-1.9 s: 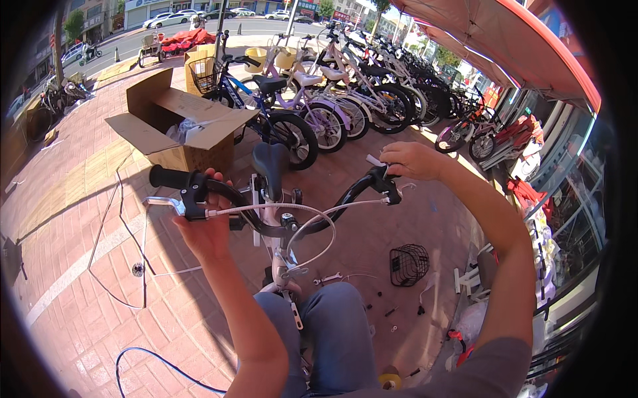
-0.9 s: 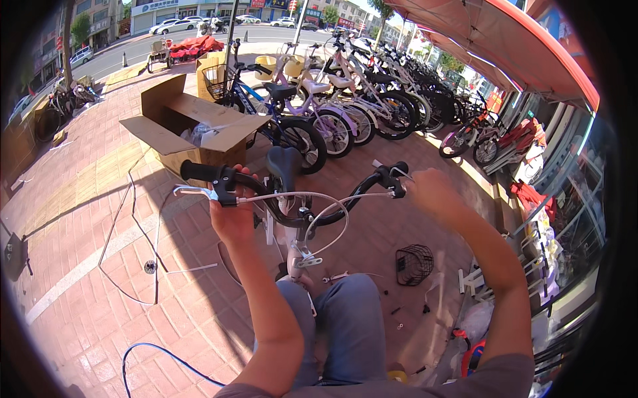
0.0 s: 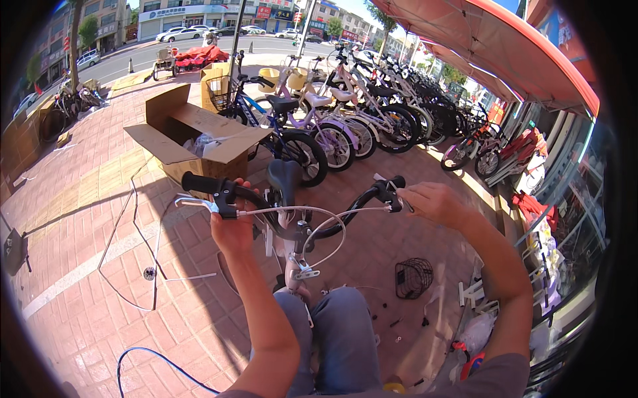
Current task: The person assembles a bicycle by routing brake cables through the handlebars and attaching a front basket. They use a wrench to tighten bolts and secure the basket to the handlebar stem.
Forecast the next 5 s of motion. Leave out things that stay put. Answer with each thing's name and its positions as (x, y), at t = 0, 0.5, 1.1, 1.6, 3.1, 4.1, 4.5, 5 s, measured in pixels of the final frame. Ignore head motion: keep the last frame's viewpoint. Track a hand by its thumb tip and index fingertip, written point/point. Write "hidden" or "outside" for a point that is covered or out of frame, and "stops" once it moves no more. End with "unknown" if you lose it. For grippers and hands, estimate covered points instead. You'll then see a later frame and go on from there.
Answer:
pink child's bicycle with black handlebars: (293, 249) (293, 249) (290, 251) (293, 249) (305, 253) (290, 259) (291, 260) (294, 264)
metal hex key wrench: (404, 201) (353, 187) (359, 153) (380, 183) (371, 175) (378, 177) (373, 167) (392, 253)
left hand: (211, 215)/(219, 182) (213, 218)/(225, 184) (218, 199)/(227, 182) (225, 204)/(222, 181) (248, 209)/(245, 192) (220, 184)/(227, 174) (220, 183)/(223, 172) (256, 254)/(236, 236)
right hand: (410, 213)/(404, 196) (355, 193)/(367, 188) (356, 156)/(362, 157) (372, 184)/(374, 180) (367, 174)/(367, 173) (367, 178)/(371, 183) (367, 165)/(369, 164) (371, 237)/(372, 232)

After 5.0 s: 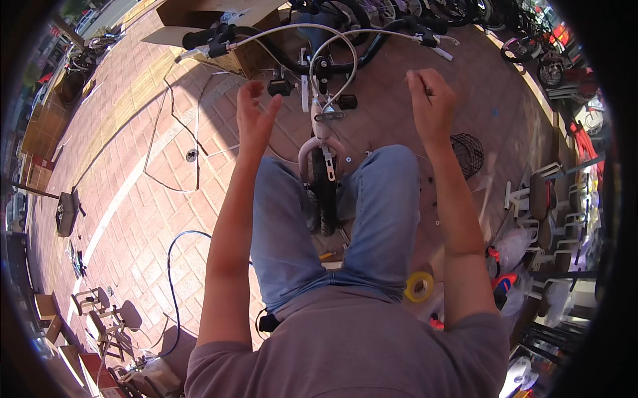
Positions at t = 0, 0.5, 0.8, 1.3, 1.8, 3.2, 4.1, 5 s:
black wire basket: (466, 156) (466, 156) (466, 156) (466, 156) (466, 156) (464, 159) (413, 157) (399, 180)
metal hex key wrench: (426, 90) (339, 113) (334, 117) (333, 118) (432, 184) (370, 235) stops
left hand: (276, 98)/(255, 84) (331, 124)/(325, 91) (326, 130)/(322, 92) (323, 129)/(321, 89) (285, 118)/(281, 107) (265, 177)/(275, 179) (287, 176)/(292, 174) (287, 183)/(288, 181)
right hand: (405, 75)/(407, 72) (333, 121)/(342, 119) (326, 125)/(333, 122) (326, 126)/(333, 123) (453, 176)/(437, 176) (458, 169)/(463, 167) (423, 181)/(421, 183) (382, 217)/(384, 219)

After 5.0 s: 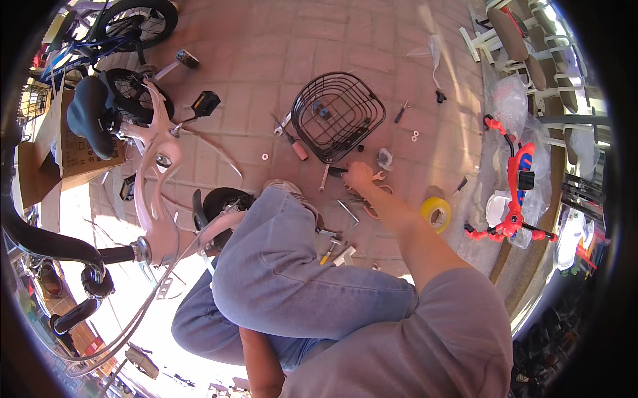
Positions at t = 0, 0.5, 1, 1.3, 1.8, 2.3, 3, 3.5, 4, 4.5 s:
black wire basket: (337, 115) (339, 117) (354, 77) (333, 278) (237, 284) (223, 292) (223, 278) (222, 288) (222, 281) (221, 280)
black basket mounting clamp with bolts: (338, 171) hidden hidden hidden hidden (192, 374) (172, 327) (173, 342) (178, 328) (181, 317)
left hand: (226, 275)/(226, 267) (222, 297)/(219, 288) (223, 346)/(211, 335) (174, 381)/(166, 338) (227, 368)/(203, 350) (225, 359)/(215, 336) (209, 358)/(209, 330) (213, 352)/(209, 330) (210, 344)/(211, 321) (211, 341)/(210, 321)
right hand: (348, 170)/(352, 168) (341, 179)/(337, 174) (426, 102)/(412, 94) (461, 397)/outside (192, 285)/(190, 290) (206, 276)/(175, 268) (188, 255)/(153, 222) (188, 262)/(169, 240) (195, 246)/(181, 236) (199, 235)/(189, 228)

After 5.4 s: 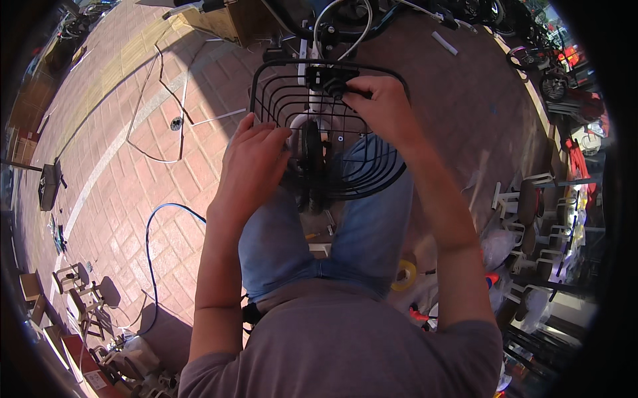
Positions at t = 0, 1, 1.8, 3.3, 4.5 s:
black basket mounting clamp with bolts: (338, 89) (341, 101) (350, 107) (356, 94) (351, 97)
left hand: (283, 151)/(292, 129) (326, 93)/(323, 99) (319, 88)/(343, 101) (328, 100)/(345, 114) (339, 116)/(337, 125)
right hand: (350, 96)/(347, 92) (339, 119)/(331, 94) (343, 118)/(333, 96) (353, 106)/(345, 78) (344, 109)/(343, 90)

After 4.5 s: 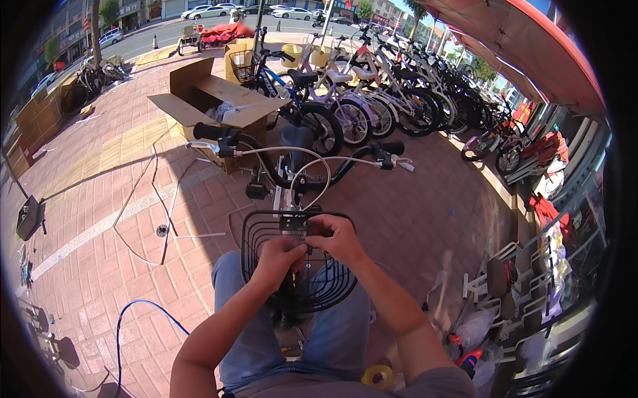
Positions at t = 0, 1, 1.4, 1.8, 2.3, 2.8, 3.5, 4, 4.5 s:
black basket mounting clamp with bolts: (313, 231) (312, 236) (311, 236) (322, 224) (317, 226) (307, 223) (297, 221) stops
small black fastener piece: hidden hidden hidden (295, 251) (280, 254) hidden hidden hidden hidden
left hand: (304, 245)/(302, 253) (293, 234)/(306, 235) (294, 237)/(307, 237) (285, 228)/(308, 238) (281, 227)/(295, 232) (281, 215)/(276, 204) (288, 232)/(283, 212) stops
right hand: (307, 241)/(307, 225) (310, 244)/(307, 224) (311, 245)/(308, 225) (321, 228)/(321, 209) (316, 236)/(319, 219) (315, 238)/(315, 232) (309, 236)/(306, 232) (309, 240)/(307, 236) (304, 235)/(305, 230)

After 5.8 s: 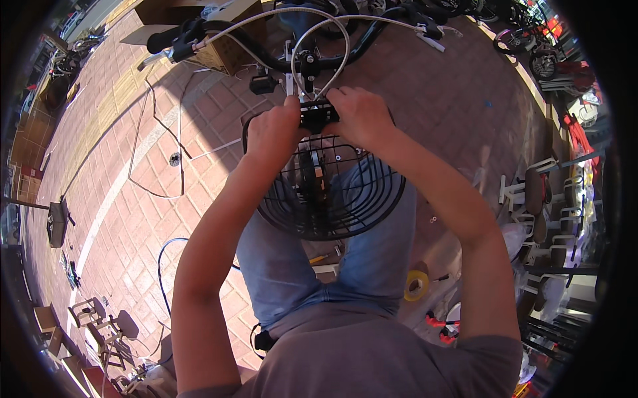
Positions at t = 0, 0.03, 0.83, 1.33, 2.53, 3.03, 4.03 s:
left hand: (301, 131)/(288, 113) (301, 131)/(288, 112) (303, 133)/(288, 117) (302, 127)/(291, 113) (262, 98)/(273, 90) (291, 107)/(294, 104) (296, 109)/(298, 109)

